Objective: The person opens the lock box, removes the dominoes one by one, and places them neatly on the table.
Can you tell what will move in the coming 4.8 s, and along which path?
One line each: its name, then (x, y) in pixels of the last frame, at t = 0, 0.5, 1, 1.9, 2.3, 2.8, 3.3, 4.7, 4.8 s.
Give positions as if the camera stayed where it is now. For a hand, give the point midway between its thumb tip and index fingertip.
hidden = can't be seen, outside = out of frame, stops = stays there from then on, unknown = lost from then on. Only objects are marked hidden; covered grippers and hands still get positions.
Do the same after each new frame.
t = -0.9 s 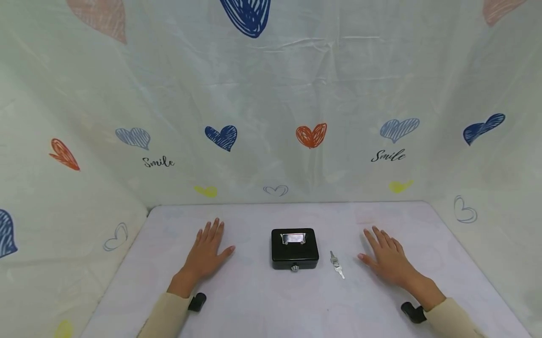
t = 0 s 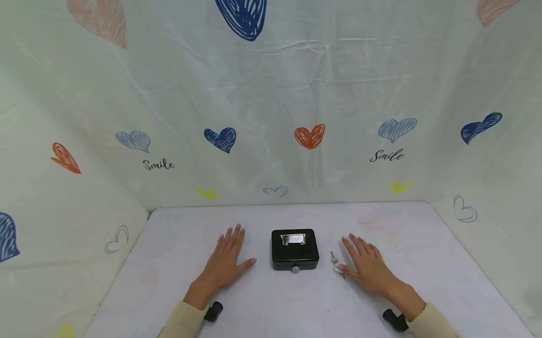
silver keys on a ring: (336, 264) (336, 264) (336, 264) (337, 260) (337, 260) (334, 260) (333, 262) (325, 259) (325, 259)
left hand: (245, 247) (257, 251) (266, 251) (274, 254) (275, 253) (276, 253) stops
right hand: (340, 256) (337, 262) (336, 262) (334, 263) (333, 264) (333, 265) (333, 266) (325, 264) (325, 264)

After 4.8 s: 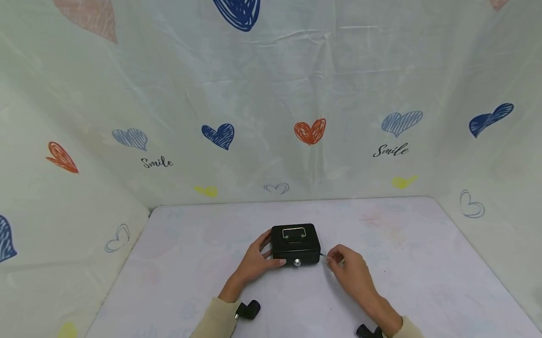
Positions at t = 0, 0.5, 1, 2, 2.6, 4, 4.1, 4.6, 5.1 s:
silver keys on a ring: (327, 258) (322, 263) (314, 264) (306, 267) (304, 267) (298, 268) (298, 268) (298, 273) (299, 274)
right hand: (327, 263) (322, 267) (314, 268) (306, 270) (304, 269) (297, 267) (296, 268) (295, 271) (297, 274)

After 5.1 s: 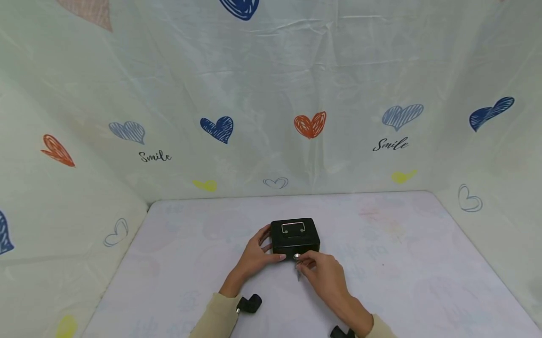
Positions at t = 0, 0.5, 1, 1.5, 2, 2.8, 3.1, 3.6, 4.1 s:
right hand: (296, 268) (296, 270) (298, 273) (299, 272) (299, 274) (311, 270) (319, 257) (311, 244) (306, 242)

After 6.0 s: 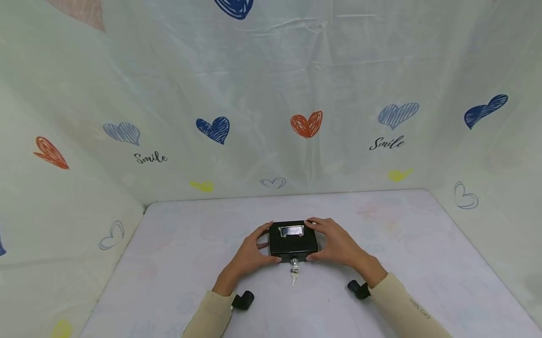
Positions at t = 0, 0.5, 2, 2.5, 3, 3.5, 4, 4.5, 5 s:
left hand: (275, 243) (275, 243) (275, 242) (275, 241) (274, 241) (274, 239) (273, 236) (272, 235) (271, 232)
right hand: (304, 242) (304, 242) (304, 242) (304, 242) (304, 241) (304, 239) (304, 235) (304, 233) (304, 229)

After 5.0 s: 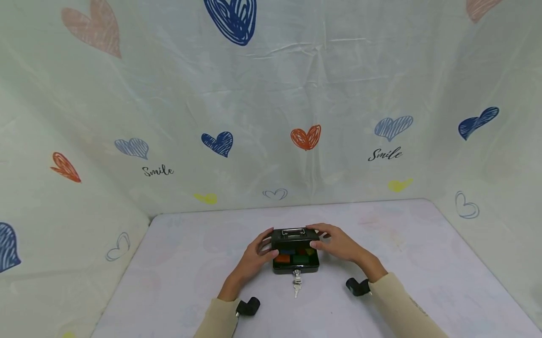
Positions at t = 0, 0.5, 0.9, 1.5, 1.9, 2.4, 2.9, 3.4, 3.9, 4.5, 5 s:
left hand: (273, 241) (273, 239) (273, 238) (271, 237) (271, 238) (271, 241) (271, 241) (271, 240) (269, 236) (269, 230) (269, 230)
right hand: (306, 238) (308, 236) (310, 236) (309, 234) (309, 232) (308, 229) (311, 227) stops

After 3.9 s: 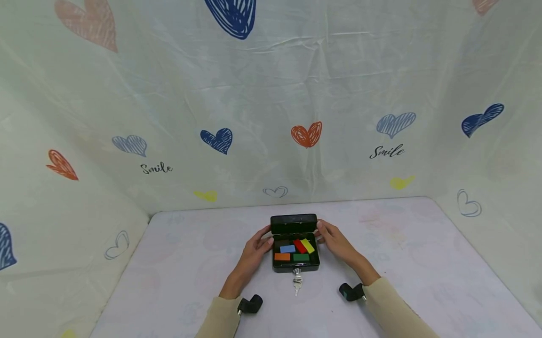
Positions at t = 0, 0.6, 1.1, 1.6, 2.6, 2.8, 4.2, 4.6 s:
left hand: (270, 234) (269, 228) (269, 228) (270, 229) (271, 232) (271, 233) (275, 250) (275, 251)
right hand: (313, 225) (312, 224) (312, 224) (312, 224) (311, 224) (311, 225) (313, 237) (315, 239)

